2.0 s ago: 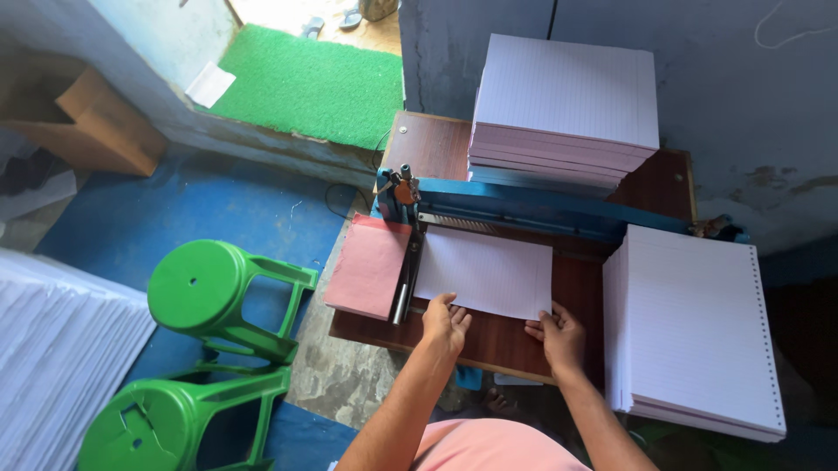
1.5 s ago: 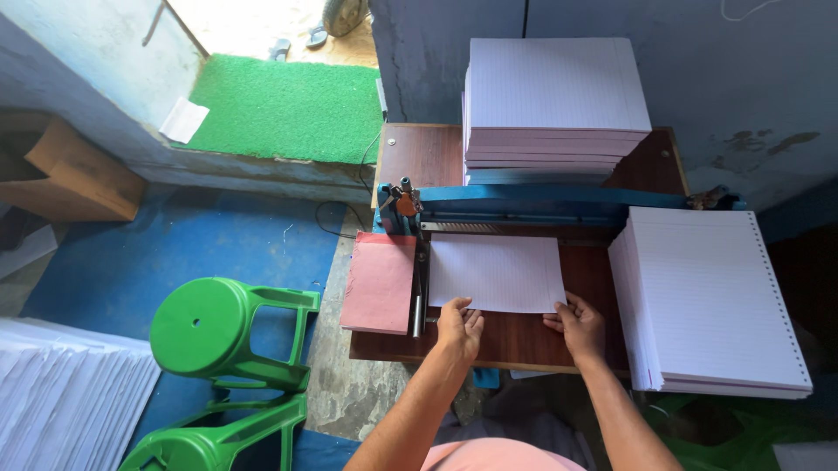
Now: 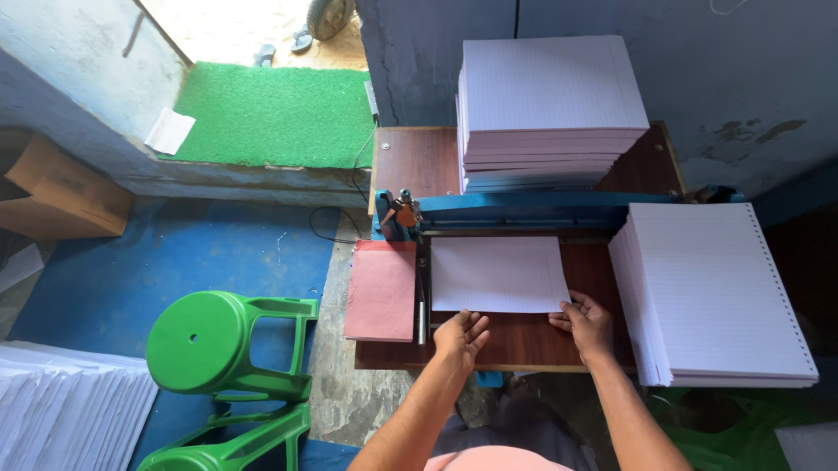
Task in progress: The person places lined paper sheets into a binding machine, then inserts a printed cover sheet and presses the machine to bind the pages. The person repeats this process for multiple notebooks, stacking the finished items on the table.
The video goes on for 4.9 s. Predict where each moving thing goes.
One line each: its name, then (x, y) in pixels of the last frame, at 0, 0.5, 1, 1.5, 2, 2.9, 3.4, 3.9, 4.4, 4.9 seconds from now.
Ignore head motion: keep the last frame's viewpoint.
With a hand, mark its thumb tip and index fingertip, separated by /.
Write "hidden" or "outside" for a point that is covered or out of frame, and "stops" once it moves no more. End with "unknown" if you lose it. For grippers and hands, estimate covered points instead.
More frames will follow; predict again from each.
sheaf of white lined paper: (499, 273) (498, 274) (501, 279) (516, 268) (537, 233) (717, 288) (719, 291) (710, 289) (713, 290) (704, 293)
left hand: (462, 310)/(469, 310) (462, 315)/(467, 315) (503, 339)/(515, 306) (510, 289)/(521, 268) (488, 236)/(495, 224) (666, 272)/(649, 260) (656, 267)/(649, 275) (662, 282)/(631, 264) (696, 276)/(631, 261) (672, 268)/(611, 252)
right hand: (561, 297)/(561, 287) (559, 300)/(559, 303) (560, 312)/(559, 315) (610, 285)/(578, 282) (592, 266)/(582, 262) (767, 307)/(770, 301) (765, 309)/(778, 301) (766, 299)/(781, 301) (771, 265)/(743, 280) (757, 252)/(765, 258)

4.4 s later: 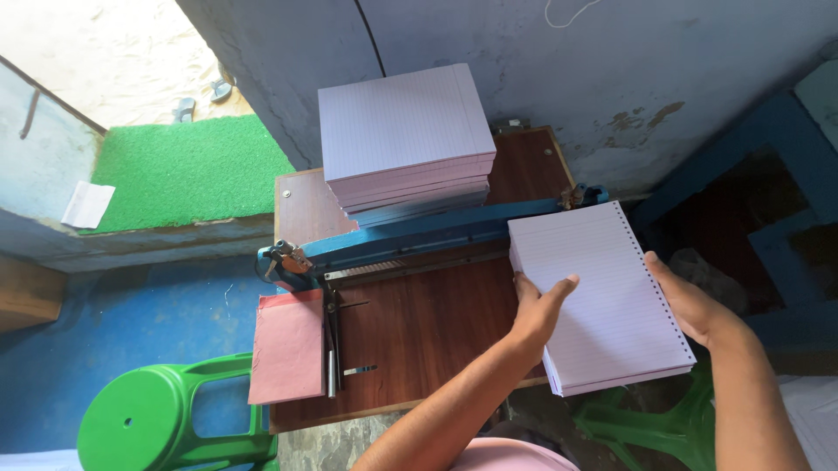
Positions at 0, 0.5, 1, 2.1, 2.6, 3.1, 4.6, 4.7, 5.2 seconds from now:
left hand: (573, 283)/(527, 272) (552, 278)/(508, 266) (473, 252)/(444, 248) (450, 231)/(456, 225) (412, 162)/(419, 153) (397, 154)/(408, 155) (385, 166)/(396, 168) (385, 161)/(397, 163) (371, 154)/(384, 157)
right hand: (645, 257)/(637, 269) (630, 247)/(647, 248) (483, 159)/(483, 140) (462, 148)/(466, 146) (462, 143)/(461, 141) (461, 150)/(463, 145) (467, 179)/(457, 170) (467, 180)/(457, 162) (459, 152)/(452, 140)

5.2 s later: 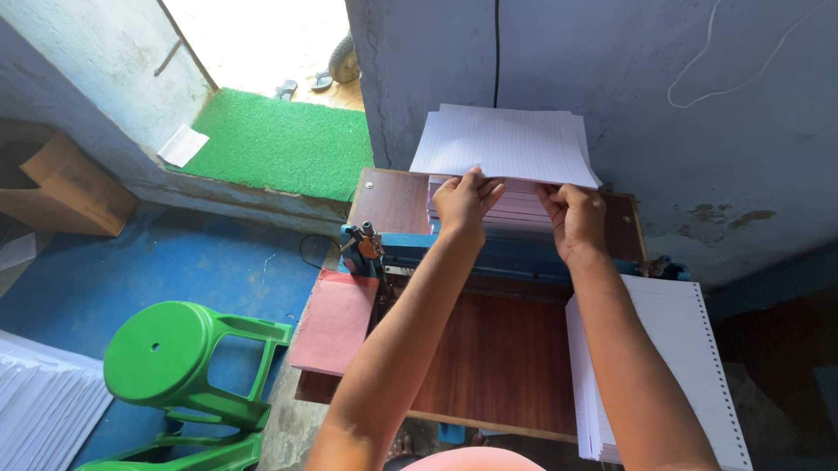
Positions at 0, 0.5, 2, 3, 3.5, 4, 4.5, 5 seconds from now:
sheaf of white lined paper: (504, 145) (499, 157) (455, 334) (457, 319) stops
left hand: (474, 169)/(483, 175) (467, 187)/(474, 196) (419, 373)/(423, 384) (426, 344)/(433, 350) (425, 344)/(431, 349) (434, 343)/(429, 354) (426, 353)/(431, 356) (425, 359)/(431, 358)
right hand: (556, 191)/(552, 179) (568, 188)/(565, 200) (521, 385)/(515, 391) (510, 349)/(505, 352) (513, 349)/(519, 342) (503, 347)/(517, 341) (493, 352)/(516, 339) (493, 353)/(519, 338)

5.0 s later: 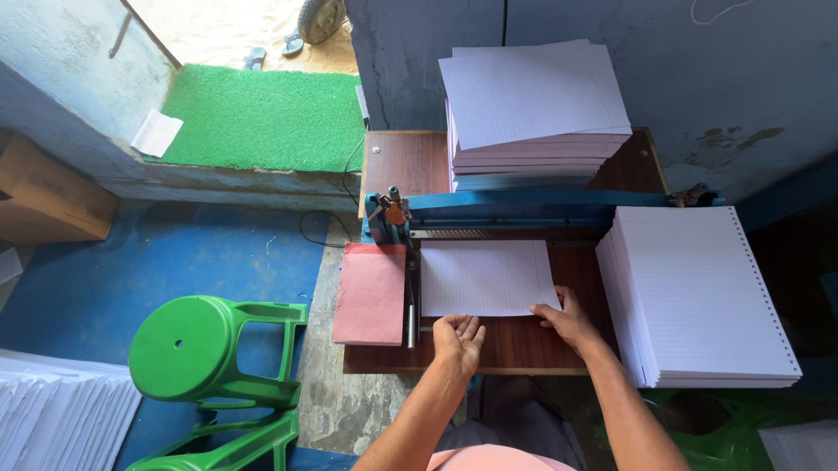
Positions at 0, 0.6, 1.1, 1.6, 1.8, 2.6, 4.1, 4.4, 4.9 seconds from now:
sheaf of white lined paper: (487, 277) (487, 278) (487, 277) (492, 285) (495, 287) (540, 250) (700, 294) stops
left hand: (461, 318)/(464, 316) (455, 316)/(462, 314) (456, 311)/(462, 315) (500, 346)/(495, 318) (495, 327)/(508, 302) (491, 248)/(494, 246) (646, 271)/(624, 270) (649, 263)/(612, 250) (664, 261)/(596, 241)
right hand: (529, 303)/(549, 285) (534, 299)/(548, 284) (549, 287)/(547, 281) (551, 310)/(547, 307) (557, 306)/(553, 303) (586, 277)/(581, 269) (734, 310)/(756, 301) (736, 278)/(737, 283) (739, 264)/(727, 267)

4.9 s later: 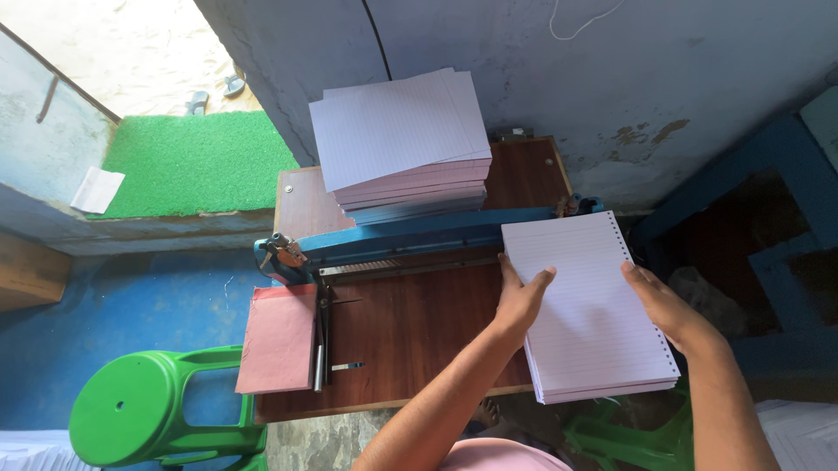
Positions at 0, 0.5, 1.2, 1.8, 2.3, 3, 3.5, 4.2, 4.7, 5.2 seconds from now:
sheaf of white lined paper: (585, 300) (585, 301) (548, 300) stops
left hand: (552, 274)/(500, 258) (557, 282)/(514, 264) (381, 196)/(358, 175) (353, 179)/(346, 151) (350, 184)/(347, 159) (346, 176)/(345, 163) (345, 180)/(340, 159) (343, 178)/(337, 150) (337, 165)/(327, 141) (338, 174)/(332, 149)
right hand: (626, 268)/(629, 268) (617, 277)/(628, 281) (490, 175)/(498, 130) (484, 173)/(473, 139) (494, 165)/(483, 140) (496, 153)/(491, 142) (493, 155)/(491, 144) (494, 157)/(490, 145) (479, 158)/(485, 148) (411, 155)/(420, 143)

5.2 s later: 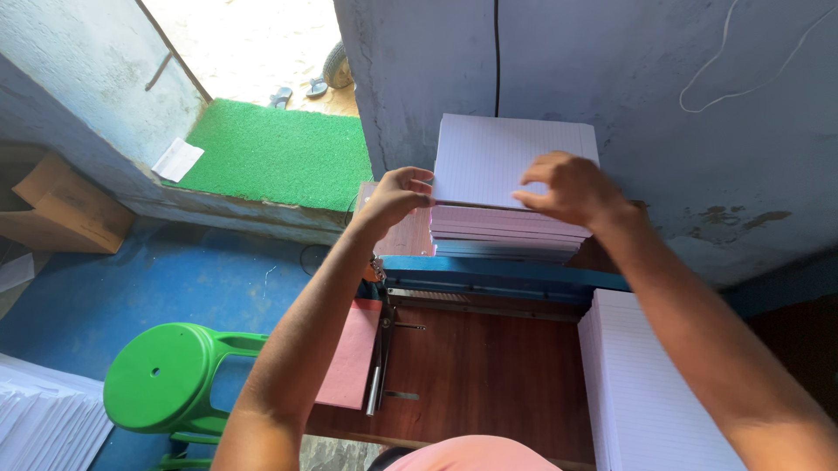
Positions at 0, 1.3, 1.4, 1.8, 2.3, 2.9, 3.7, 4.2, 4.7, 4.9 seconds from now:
lined sheets with purple printed cover: (515, 160) (517, 162) (517, 162) (519, 162) (520, 161) (543, 156) (556, 251) (493, 339) stops
left hand: (435, 200)/(431, 174) (431, 199)/(434, 188) (427, 195)/(434, 185) (431, 176)/(436, 175) (431, 180)/(442, 165) (487, 153)/(491, 145) (459, 206)/(459, 194) (417, 333)/(420, 328) (416, 336)/(425, 322) (413, 339)/(421, 324)
right hand: (516, 198)/(526, 187) (454, 194)/(462, 193) (455, 193)/(460, 193) (456, 194)/(457, 191) (445, 191)/(465, 185) (509, 170)/(515, 159) (642, 248)/(662, 240) (555, 345)/(562, 337) (570, 352)/(561, 336) (567, 349)/(560, 344)

